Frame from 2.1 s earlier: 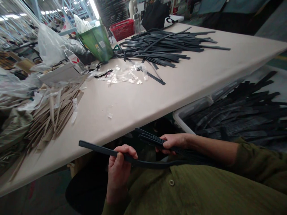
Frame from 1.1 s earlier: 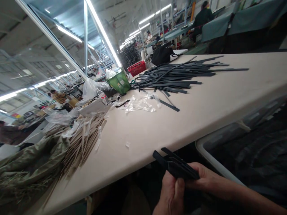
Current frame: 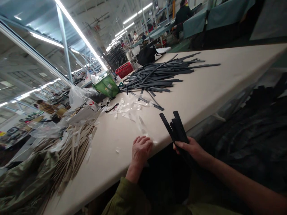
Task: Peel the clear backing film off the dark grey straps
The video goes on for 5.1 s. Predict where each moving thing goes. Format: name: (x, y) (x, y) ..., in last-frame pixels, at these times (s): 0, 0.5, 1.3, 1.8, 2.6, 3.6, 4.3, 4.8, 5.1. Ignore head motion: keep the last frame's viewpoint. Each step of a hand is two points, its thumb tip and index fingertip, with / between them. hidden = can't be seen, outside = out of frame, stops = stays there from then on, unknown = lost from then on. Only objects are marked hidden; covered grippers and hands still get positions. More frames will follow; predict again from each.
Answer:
bundle of dark grey straps: (180, 134) (153, 145) (154, 146) (193, 174) (188, 170) (189, 179) (188, 172) (201, 174) (195, 203)
dark grey strap: (170, 131) (143, 149) (144, 147) (169, 167) (161, 157) (159, 158) (163, 157) (166, 164) (167, 168)
clear film strip: (143, 128) (145, 153) (142, 146) (136, 136) (135, 136) (139, 138) (146, 140) (147, 142) (147, 143)
left hand: (151, 143)/(154, 142) (148, 165)/(153, 164) (156, 159)/(158, 161) (147, 148)/(148, 150) (155, 151)/(156, 152) (162, 158)/(166, 156) (173, 167)/(178, 167) (173, 169)/(177, 171) (169, 168)/(176, 169)
right hand: (174, 142)/(175, 147) (153, 157)/(154, 155) (155, 155)/(158, 154) (190, 181)/(200, 187) (186, 176)/(196, 184) (184, 180)/(195, 189) (185, 179)/(194, 187) (191, 175)/(197, 181) (190, 190)/(180, 184)

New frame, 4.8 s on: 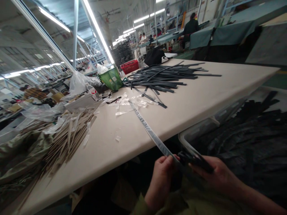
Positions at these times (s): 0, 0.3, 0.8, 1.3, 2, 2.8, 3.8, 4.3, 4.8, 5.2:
bundle of dark grey straps: (197, 161) (192, 182) (206, 168) (250, 158) (206, 132) outside outside (208, 149) (243, 140) (241, 156)
dark grey strap: (166, 152) (168, 154) (176, 152) (179, 172) (194, 175) (273, 190) (250, 136) hidden hidden hidden
clear film strip: (150, 131) (152, 132) (159, 134) (191, 185) (193, 187) (259, 182) hidden hidden hidden hidden
left hand: (173, 155)/(176, 158) (170, 154)/(175, 156) (175, 152)/(183, 153) (155, 121)/(157, 119) (199, 156)/(197, 151) (199, 173)/(199, 164) (173, 186)/(174, 178) unknown
right hand: (189, 161)/(193, 167) (188, 172)/(180, 167) (195, 168)/(193, 166) (242, 176)/(231, 183) (194, 137)/(186, 135) outside (278, 111)/(276, 115) (208, 147)/(203, 144) (232, 140)/(225, 136) (235, 172)/(218, 169)

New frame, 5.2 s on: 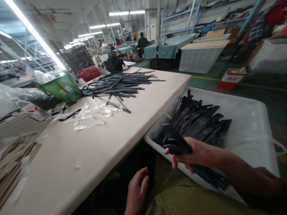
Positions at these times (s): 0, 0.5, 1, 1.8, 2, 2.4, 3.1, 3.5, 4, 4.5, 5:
bundle of dark grey straps: (178, 143) (145, 149) (141, 143) (151, 131) (147, 124) (130, 127) (123, 124) (140, 130) (157, 150) (132, 145) (159, 145)
dark grey strap: hidden hidden hidden (138, 130) (137, 124) (115, 127) (111, 124) (124, 131) (142, 154) (118, 150) (141, 146)
clear film strip: (90, 125) (90, 125) (90, 125) (100, 114) (114, 130) (125, 149) (125, 148) (114, 147) (104, 138) (111, 151) (107, 147)
left hand: (147, 176)/(148, 169) (138, 157)/(140, 160) (127, 148)/(128, 153) (104, 118)/(105, 119) (110, 117)/(111, 118) (129, 140)/(123, 135) (133, 167)/(134, 164) (128, 158)/(130, 161) (124, 152)/(126, 154) (140, 159)/(142, 159) (128, 151)/(130, 154)
right hand: (176, 159)/(169, 160) (141, 161)/(146, 164) (139, 148)/(143, 152) (147, 135)/(145, 141) (143, 131)/(139, 134) (124, 133)/(123, 135) (117, 131)/(120, 130) (132, 138)/(132, 141) (151, 160)/(152, 163) (130, 155)/(136, 156) (153, 151)/(154, 156)

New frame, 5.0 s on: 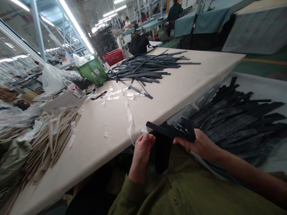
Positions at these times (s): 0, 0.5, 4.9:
bundle of dark grey straps: (183, 133) (184, 147) hidden
dark grey strap: (162, 131) (166, 143) (172, 146)
clear film strip: (130, 125) (131, 124) (145, 127)
left hand: (149, 133)/(149, 136) (149, 132)/(149, 134) (191, 157)/(190, 155)
right hand: (175, 138)/(175, 143) (182, 150)/(188, 157) unknown

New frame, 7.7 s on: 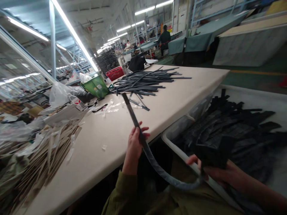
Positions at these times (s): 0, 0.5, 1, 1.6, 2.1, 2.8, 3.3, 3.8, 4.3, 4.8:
bundle of dark grey straps: hidden (208, 131) (261, 135) (261, 110) (242, 102) (237, 102) (235, 103) (235, 104) (237, 107) (218, 133)
dark grey strap: (159, 170) (180, 171) (212, 161) (222, 127) (214, 122) (211, 122) hidden hidden hidden hidden
clear film strip: (170, 180) (182, 178) (209, 165) hidden hidden hidden hidden hidden hidden hidden
left hand: (137, 127)/(140, 124) (181, 164)/(185, 162) (206, 179)/(209, 181) (171, 171)/(171, 165) (170, 174)/(169, 168) (168, 173)/(167, 169) (167, 173)/(166, 170) stops

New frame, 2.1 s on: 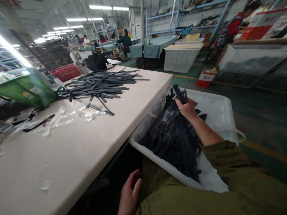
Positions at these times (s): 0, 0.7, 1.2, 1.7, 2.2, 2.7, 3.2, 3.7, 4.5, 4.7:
bundle of dark grey straps: (182, 99) (179, 98) (178, 99) (178, 100) (179, 102) (171, 125) (157, 138) (157, 144) (143, 143) (143, 144)
right hand: (176, 99)/(174, 97) (172, 99)/(171, 97) (172, 100)/(170, 98) (172, 99)/(171, 99) (174, 102)/(174, 97) (169, 123)/(166, 121) (157, 137)/(154, 133) (155, 155)/(158, 161) (135, 150)/(138, 159) (136, 150)/(139, 159)

